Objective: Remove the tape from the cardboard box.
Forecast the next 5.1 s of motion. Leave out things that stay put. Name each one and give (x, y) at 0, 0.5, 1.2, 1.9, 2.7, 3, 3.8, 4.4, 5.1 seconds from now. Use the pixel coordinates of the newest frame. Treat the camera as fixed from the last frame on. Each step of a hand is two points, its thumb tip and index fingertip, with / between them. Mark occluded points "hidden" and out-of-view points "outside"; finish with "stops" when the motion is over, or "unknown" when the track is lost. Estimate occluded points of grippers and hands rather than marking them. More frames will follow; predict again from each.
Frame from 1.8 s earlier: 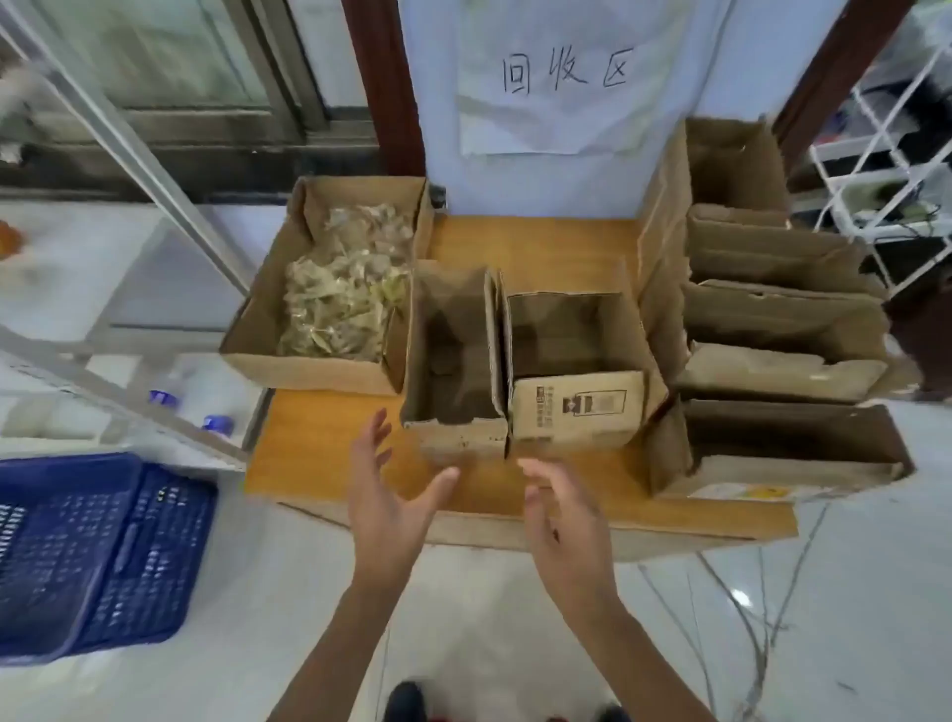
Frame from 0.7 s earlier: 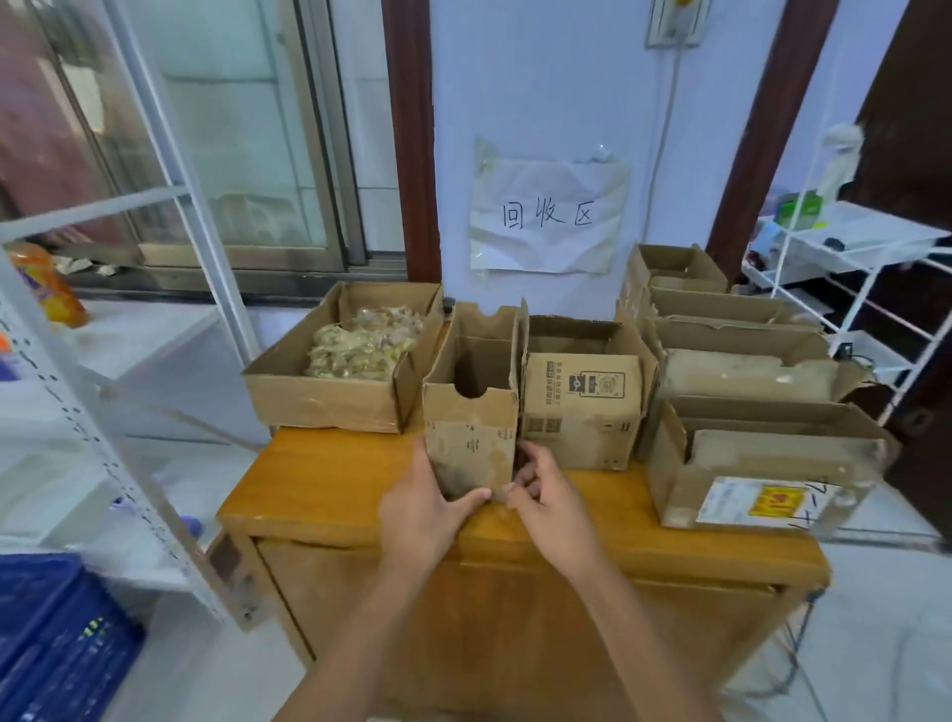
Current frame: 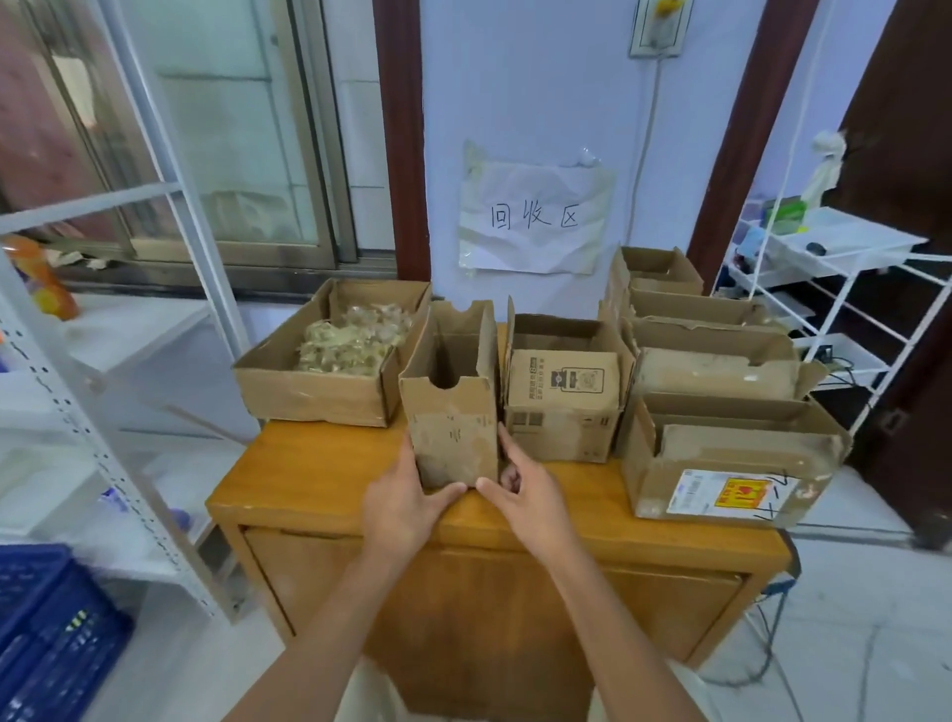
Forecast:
narrow brown cardboard box: (451, 399) (398, 374) (488, 423) (488, 429) (496, 410) (499, 405) (488, 426) stops
left hand: (465, 476)/(405, 425) (427, 441)/(403, 435) (503, 446)/(450, 428) (529, 464)/(522, 379) (532, 446)/(521, 373) (531, 443)/(521, 373) (527, 464)/(516, 384) (523, 464)/(511, 386) (531, 466)/(510, 388)
right hand: (479, 477)/(506, 419) (475, 416)/(477, 368) (559, 362)/(547, 387) (545, 434)/(572, 430) (566, 415)/(587, 425) (567, 404)/(581, 426) (570, 414)/(583, 443) (573, 417)/(583, 445) (560, 411)/(589, 449)

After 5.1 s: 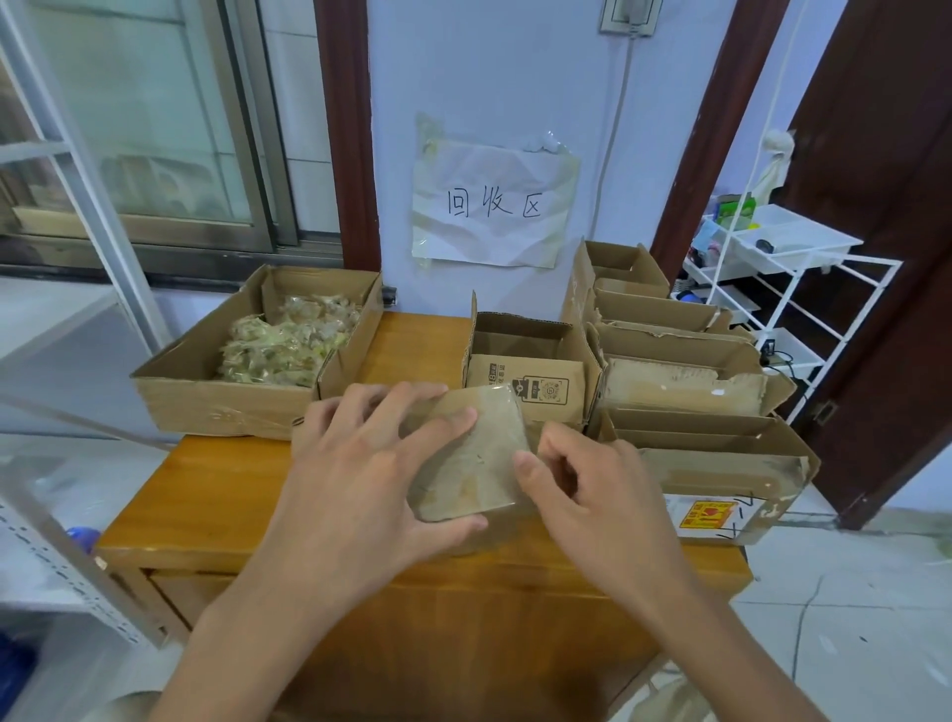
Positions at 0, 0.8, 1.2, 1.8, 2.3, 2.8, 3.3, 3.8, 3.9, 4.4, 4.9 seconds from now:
narrow brown cardboard box: (434, 462) (447, 465) (439, 460) (442, 463) (439, 463) (434, 462) (434, 462) (434, 462) (433, 465) (432, 526) (449, 576)
clear packing tape strip: hidden hidden hidden hidden hidden hidden hidden (506, 396) (501, 395) (472, 385) (469, 441)
left hand: (487, 518)/(464, 415) (494, 524)/(462, 421) (494, 514)/(461, 418) (492, 516)/(458, 418) (493, 510)/(459, 416) (482, 519)/(447, 419) (488, 513)/(452, 420) (480, 512)/(445, 413) (474, 516)/(440, 415) (485, 390)/(449, 354) (477, 423)/(418, 456)
right hand: (523, 452)/(554, 493) (536, 448)/(547, 500) (511, 427)/(556, 456) (523, 422)/(535, 471) (486, 409)/(545, 436) (507, 400)/(522, 449) (492, 405)/(525, 454) (515, 407)/(476, 425) (512, 408)/(472, 421) (498, 388)/(496, 406) (495, 416)/(497, 433)

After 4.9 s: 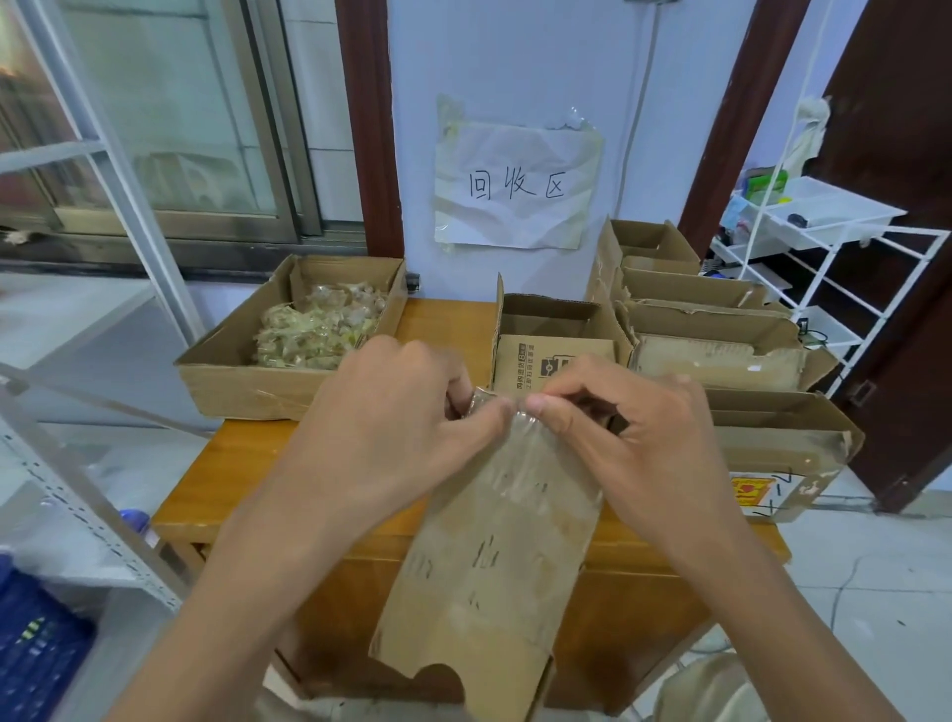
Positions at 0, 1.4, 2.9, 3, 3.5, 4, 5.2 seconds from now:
narrow brown cardboard box: (494, 543) (520, 574) (537, 466) (536, 466) (534, 467) (538, 474) (529, 478)
clear packing tape strip: (509, 414) (480, 435) (447, 402) (445, 401) (441, 402) (442, 410) (432, 412)
left hand: (517, 396)/(459, 430) (451, 441)/(429, 475) (450, 424)/(453, 455) (447, 430)/(448, 459) (456, 436)/(453, 458) (454, 450)/(441, 471) (433, 454)/(422, 472)
right hand: (535, 389)/(535, 407) (497, 415)/(505, 422) (481, 411)/(464, 403) (477, 412)/(462, 403) (467, 422)/(462, 411) (469, 446)/(461, 416) (468, 448)/(463, 415)

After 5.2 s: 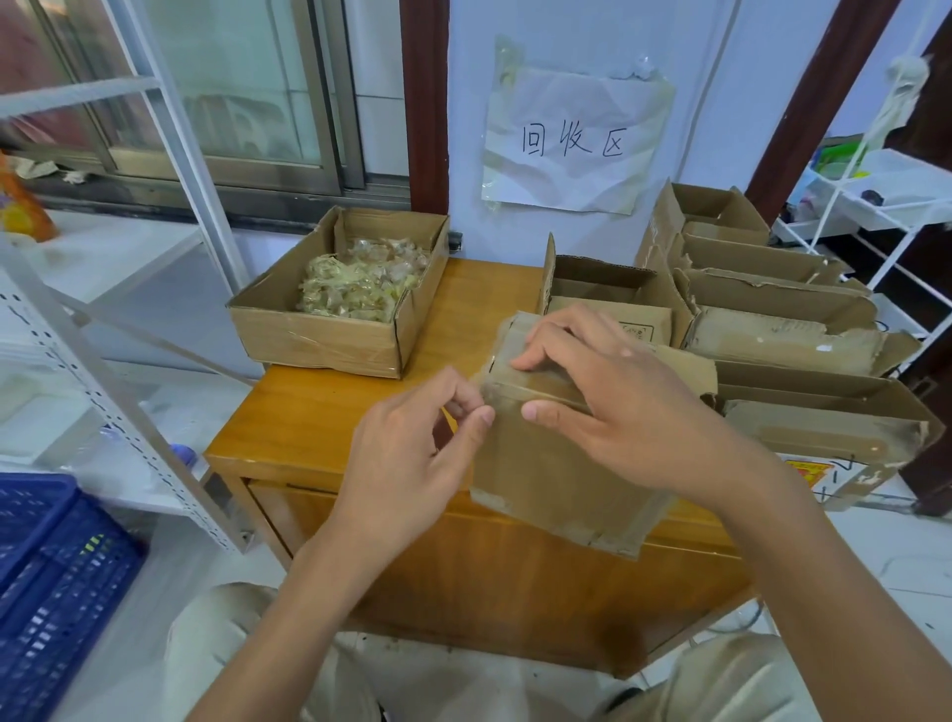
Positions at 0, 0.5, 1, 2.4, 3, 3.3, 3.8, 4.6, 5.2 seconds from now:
narrow brown cardboard box: (583, 439) (587, 438) (583, 437) (575, 434) (535, 428) (522, 431) (499, 439) (504, 407) (490, 408)
clear packing tape strip: (488, 365) (491, 363) (472, 369) (477, 358) (480, 300) (499, 286) (529, 286) (599, 328) (590, 331)
left hand: (486, 407)/(474, 424) (494, 401)/(478, 416) (464, 400)/(443, 427) (461, 388)/(460, 366) (428, 308)/(442, 319) (487, 289)/(432, 258) (578, 449)/(536, 332) (579, 419)/(519, 321) (561, 427)/(516, 337)
right hand: (523, 404)/(518, 371) (524, 406)/(519, 373) (517, 410)/(514, 379) (509, 412)/(506, 380) (558, 387)/(544, 339) (551, 381)/(542, 326) (569, 344)/(535, 315) (587, 398)/(600, 365) (583, 403)/(601, 365)

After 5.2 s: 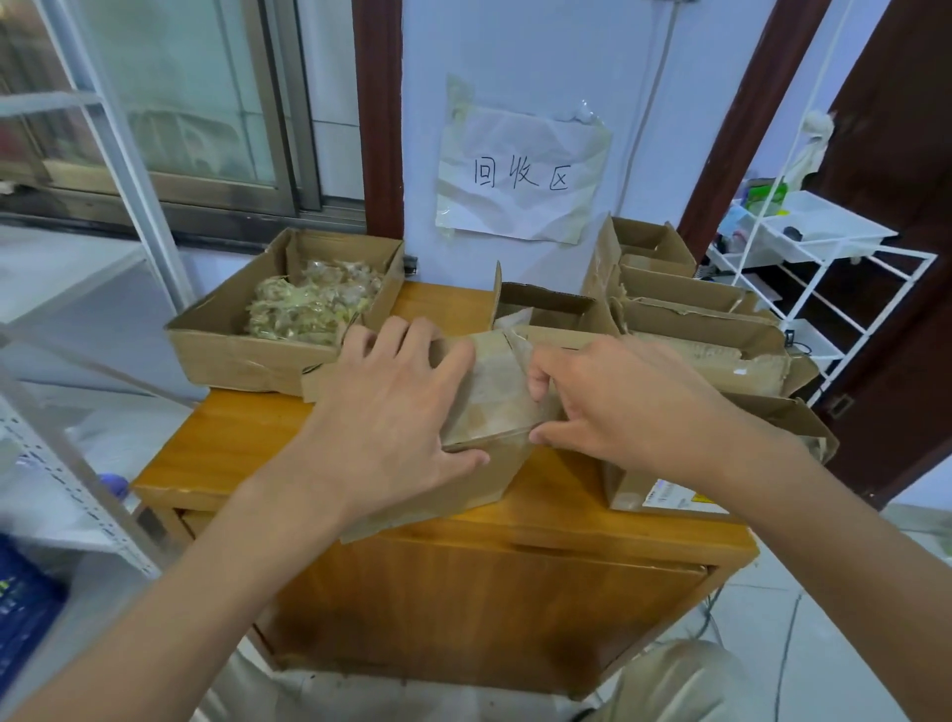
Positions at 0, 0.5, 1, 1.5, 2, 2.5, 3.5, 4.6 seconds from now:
narrow brown cardboard box: (428, 432) (416, 446) (405, 448) stops
clear packing tape strip: (524, 357) (513, 367) (503, 364) (509, 373) (497, 367) (509, 370) (504, 373) (500, 359)
left hand: (496, 450)/(455, 362) (480, 454)/(440, 366) (472, 460)/(432, 378) (469, 474)/(435, 384) (470, 470)/(432, 380) (476, 476)/(437, 384) (470, 471)/(436, 380) (475, 466)/(439, 371)
right hand: (517, 426)/(534, 390) (513, 427)/(518, 390) (504, 388)/(541, 427) (519, 399)/(556, 434) (497, 435)/(501, 412) (508, 444)/(519, 424) (508, 422)/(519, 436) (476, 435)/(465, 400)

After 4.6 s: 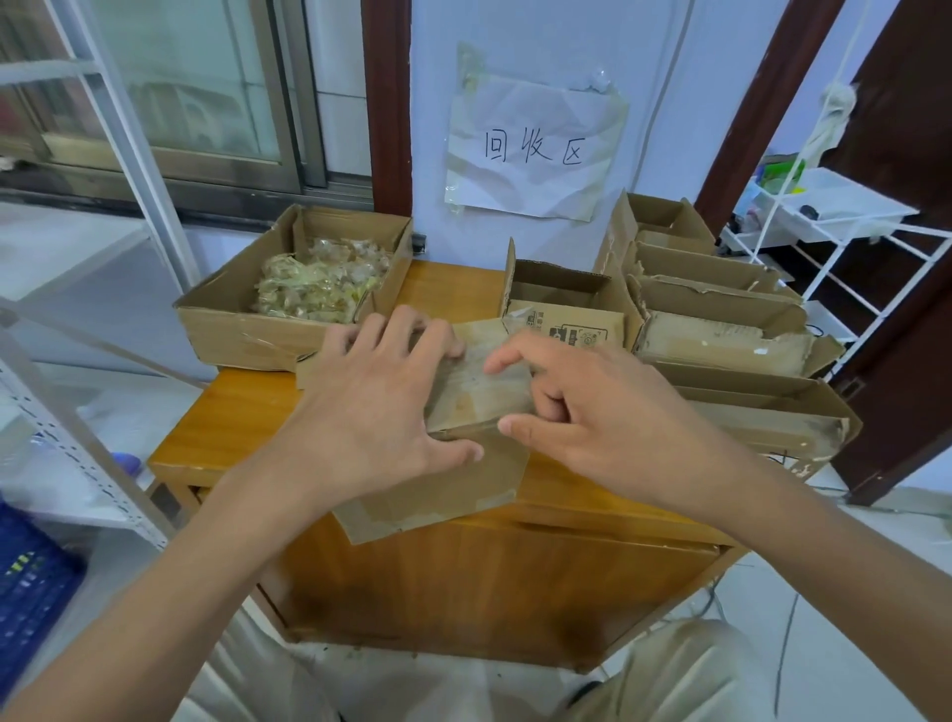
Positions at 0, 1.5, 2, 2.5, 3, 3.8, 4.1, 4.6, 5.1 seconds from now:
narrow brown cardboard box: (424, 429) (428, 423) (432, 430) (428, 426) (433, 430) (431, 429) (432, 427) (430, 419) (443, 448)
clear packing tape strip: (522, 335) (523, 353) (532, 364) (527, 378) (530, 367) (550, 371) (553, 374) (557, 359) (500, 231)
left hand: (495, 444)/(456, 348) (479, 440)/(459, 343) (481, 442)/(458, 344) (475, 447)/(454, 346) (481, 441)/(456, 343) (486, 445)/(455, 351) (485, 444)/(455, 346) (484, 424)/(450, 325) (448, 336)/(432, 318)
right hand: (497, 412)/(486, 377) (473, 426)/(498, 435) (497, 411)/(519, 437) (505, 436)/(501, 470) (552, 421)/(569, 457) (587, 422)/(603, 460) (600, 424)/(621, 461) (604, 441)/(604, 454) (576, 445)/(568, 367)

